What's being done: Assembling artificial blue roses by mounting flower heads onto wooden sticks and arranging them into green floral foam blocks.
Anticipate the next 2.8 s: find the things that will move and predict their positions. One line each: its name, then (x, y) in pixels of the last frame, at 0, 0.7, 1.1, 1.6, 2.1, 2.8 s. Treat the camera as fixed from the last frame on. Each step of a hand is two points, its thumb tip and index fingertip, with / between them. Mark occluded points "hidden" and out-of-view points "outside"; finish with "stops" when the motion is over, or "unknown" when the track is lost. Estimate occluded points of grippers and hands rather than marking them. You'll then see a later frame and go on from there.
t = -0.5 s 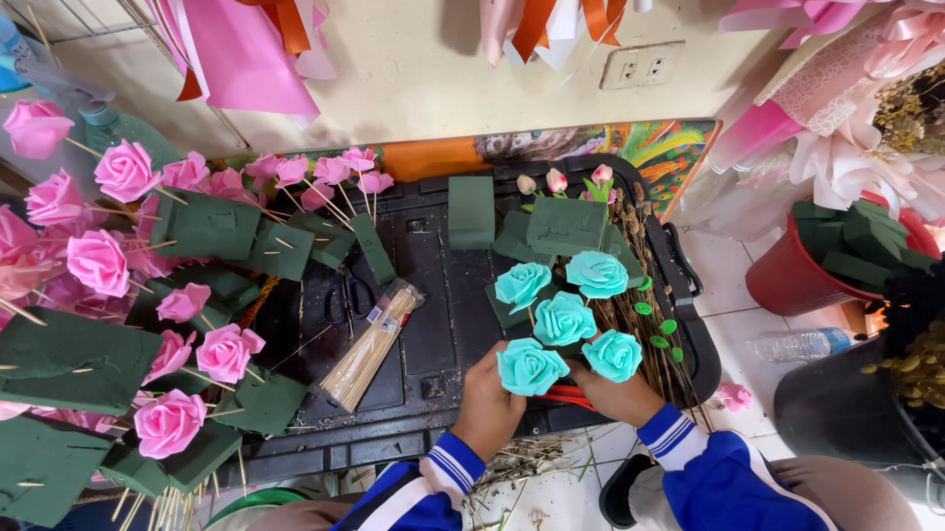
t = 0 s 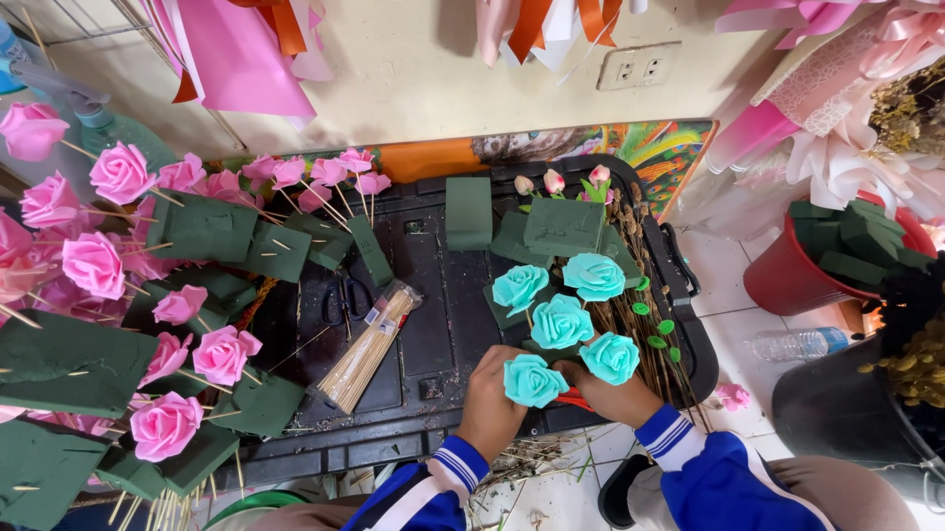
blue foam rose on a stick: (533, 381) (537, 373) (538, 366) (537, 353) (533, 343) (532, 360)
left hand: (540, 370)/(540, 364) (541, 365)/(543, 360) (534, 362)/(541, 353) (535, 356)/(547, 335) (527, 352)/(545, 330) (519, 368)/(545, 356)
right hand: (551, 358)/(550, 346) (554, 354)/(550, 353) (558, 354)/(551, 330) (554, 350)/(555, 309) (555, 357)/(557, 333) (559, 358)/(563, 357)

